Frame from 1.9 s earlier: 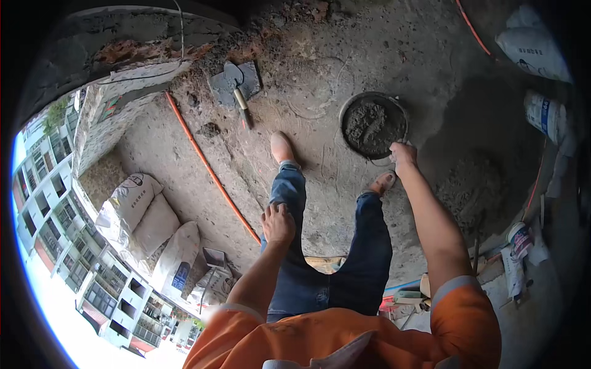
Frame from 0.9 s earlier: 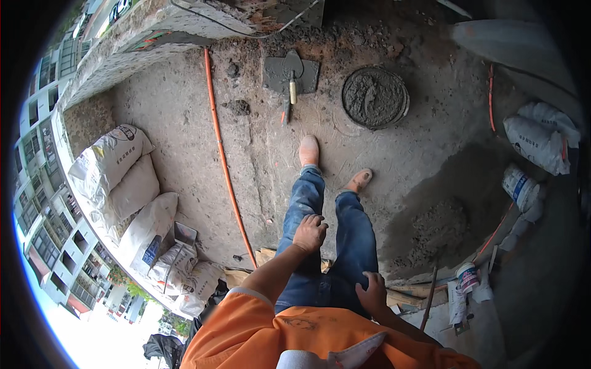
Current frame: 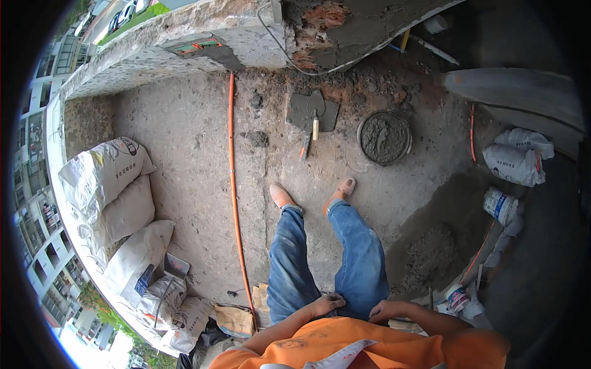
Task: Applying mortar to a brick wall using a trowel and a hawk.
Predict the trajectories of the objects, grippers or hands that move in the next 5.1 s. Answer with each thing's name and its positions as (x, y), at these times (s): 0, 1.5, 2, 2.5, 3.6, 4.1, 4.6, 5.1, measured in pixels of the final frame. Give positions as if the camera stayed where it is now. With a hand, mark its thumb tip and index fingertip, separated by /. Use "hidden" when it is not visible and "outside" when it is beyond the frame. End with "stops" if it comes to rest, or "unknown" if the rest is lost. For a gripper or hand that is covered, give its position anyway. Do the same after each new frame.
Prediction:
pointed trowel with wooden handle: (316, 113) (313, 126) (327, 71) (326, 67) (331, 95) (359, 129) (378, 147) (379, 144)
flat plastering hawk with handle: (311, 114) (307, 119) (310, 119) (312, 119) (321, 131) (325, 127) (344, 147) (342, 146)
left hand: (345, 302)/(344, 303) (312, 145)/(311, 145) (313, 142)/(313, 148) (315, 143)/(314, 145) (319, 155)/(316, 152) (313, 151)/(311, 148) (320, 158)/(320, 154) (316, 155)/(318, 149)
right hand: (369, 323)/(371, 322) (321, 132)/(324, 123) (331, 70)/(329, 75) (331, 63)/(326, 69) (324, 101)/(325, 104) (362, 147)/(369, 142) (373, 159)/(381, 153) (376, 162)/(383, 159)

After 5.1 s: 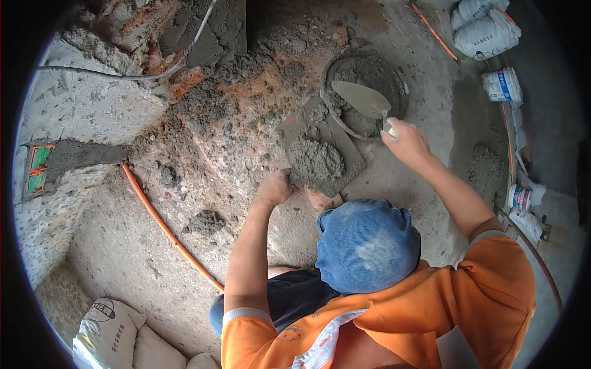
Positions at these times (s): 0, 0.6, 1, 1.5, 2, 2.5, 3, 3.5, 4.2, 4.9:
pointed trowel with wooden handle: (369, 104) (366, 113) (337, 149) (288, 137) (263, 135) (236, 39) hidden hidden (174, 153) (214, 169)
flat plastering hawk with handle: (319, 149) (323, 146) (310, 149) (245, 133) (200, 144) (194, 134) (202, 118) (206, 120) (182, 142) (146, 160)
left hand: (294, 187)/(290, 178) (294, 182)/(292, 174) (285, 182)/(282, 175) (266, 175)/(259, 171) (238, 204)/(223, 198) (237, 185)/(223, 191) (239, 156)/(225, 156) (242, 157)/(232, 157) (232, 181)/(223, 182) (205, 198)/(196, 197)
right hand: (385, 135)/(389, 123) (365, 132)/(368, 130) (342, 178)/(347, 162) (309, 158)/(309, 138) (296, 134)/(289, 120) (280, 37)/(272, 14) unknown

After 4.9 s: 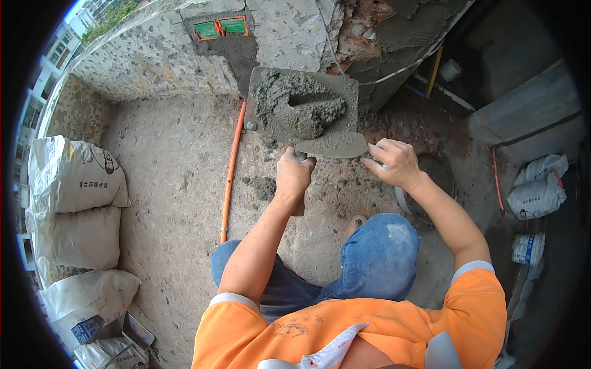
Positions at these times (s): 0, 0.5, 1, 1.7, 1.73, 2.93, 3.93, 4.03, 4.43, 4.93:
pointed trowel with wooden handle: (344, 146) (356, 116) outside outside outside (361, 114) (398, 49) (395, 25) outside outside
flat plastering hawk with handle: (301, 107) (323, 121) (314, 123) (326, 123) (324, 123) (320, 106) (353, 126) (344, 125) (333, 115) (335, 115)
left hand: (313, 159)/(303, 156) (328, 172)/(317, 169) (321, 169)/(313, 168) (327, 167)/(319, 162) (329, 167)/(321, 162) (319, 162)/(311, 160) (337, 176)/(328, 169) (338, 176)/(330, 171) (332, 165)/(324, 159) (338, 163)/(329, 156)
right hand: (368, 157)/(372, 145) (375, 123)/(382, 114) (381, 14)/(383, 21) outside outside (384, 143)/(392, 137) (421, 72)/(429, 66) (416, 44)/(422, 41) outside outside

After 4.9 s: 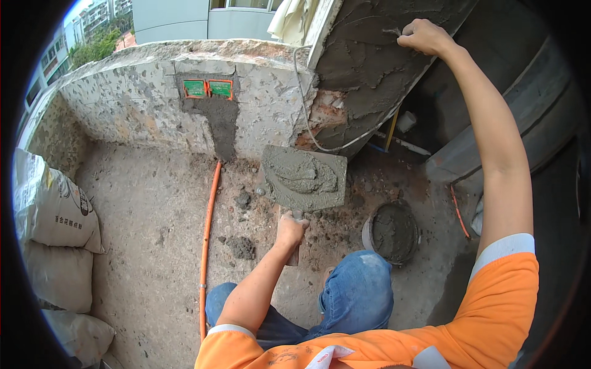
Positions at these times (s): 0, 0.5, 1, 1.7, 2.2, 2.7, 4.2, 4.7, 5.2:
pointed trowel with wooden handle: (379, 32) (358, 55) (318, 168) (345, 197) (364, 106) (415, 82) (410, 76) (388, 208) (393, 243)
flat plastering hawk with handle: (304, 179) (295, 178) (290, 179) (299, 170) (318, 196) (310, 198) (311, 197) (325, 205) (343, 254)
left hand: (308, 222)/(299, 216) (301, 221)/(293, 218) (297, 223)/(290, 220) (291, 220)/(283, 217) (305, 237)/(299, 231) (308, 236)/(302, 233) (312, 233)/(305, 230) (314, 241)/(307, 236) (315, 274)/(312, 269)
right hand: (406, 45)/(413, 48) (376, 72)/(382, 69) (331, 189)/(336, 189) (362, 210)/(368, 202) (380, 119)/(385, 117) (430, 98)/(434, 100) (421, 100)/(426, 99) (397, 224)/(398, 229) (397, 252)/(400, 253)

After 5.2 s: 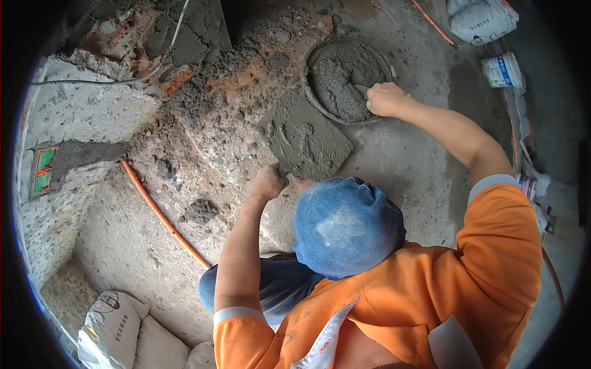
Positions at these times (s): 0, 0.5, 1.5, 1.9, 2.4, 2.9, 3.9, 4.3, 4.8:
pointed trowel with wooden handle: (360, 90) (344, 103) (259, 123) (222, 76) (190, 43) (114, 13) hidden hidden outside
flat plastering hawk with handle: (304, 137) (313, 136) (204, 100) (213, 102) (239, 95) (217, 115) (214, 114) (223, 111) (216, 115)
left hand: (285, 182)/(280, 175) (293, 181)/(289, 176) (231, 158)/(221, 156) (250, 150)/(241, 153) (259, 154)/(250, 159) (251, 155)/(242, 154) (247, 151)/(241, 152) (253, 152)/(243, 149) (245, 156)/(237, 155)
right hand: (373, 102)/(377, 99) (366, 114)/(374, 123) (301, 138)/(296, 119) (261, 121)/(265, 98) (241, 31)/(241, 8) outside unknown

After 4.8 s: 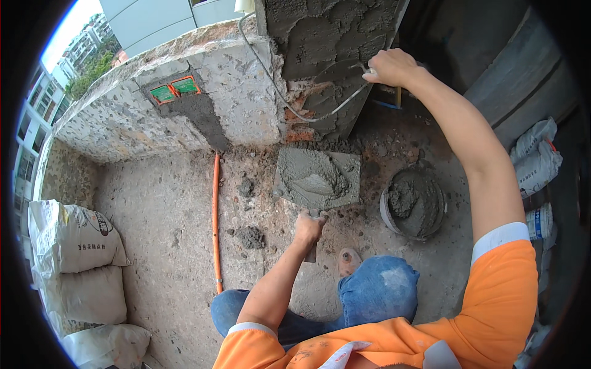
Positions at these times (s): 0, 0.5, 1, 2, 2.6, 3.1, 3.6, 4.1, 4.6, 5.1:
pointed trowel with wooden handle: (344, 71) (382, 81) (311, 65) (355, 155) (357, 186) (356, 105) (312, 53) (342, 81) (357, 34) (328, 31)
flat plastering hawk with handle: (318, 178) (318, 176) (319, 173) (308, 171) (314, 172) (331, 181) (308, 176) (314, 175) (316, 174) (320, 172)
right hand: (369, 78)/(381, 73) (400, 114)/(408, 110) (330, 80)/(339, 76) (374, 181)/(380, 171) (376, 202)/(381, 192) (381, 123)/(385, 113) (339, 44)/(350, 40) (369, 89)/(375, 84) (384, 48)/(388, 44) (346, 57)/(353, 52)

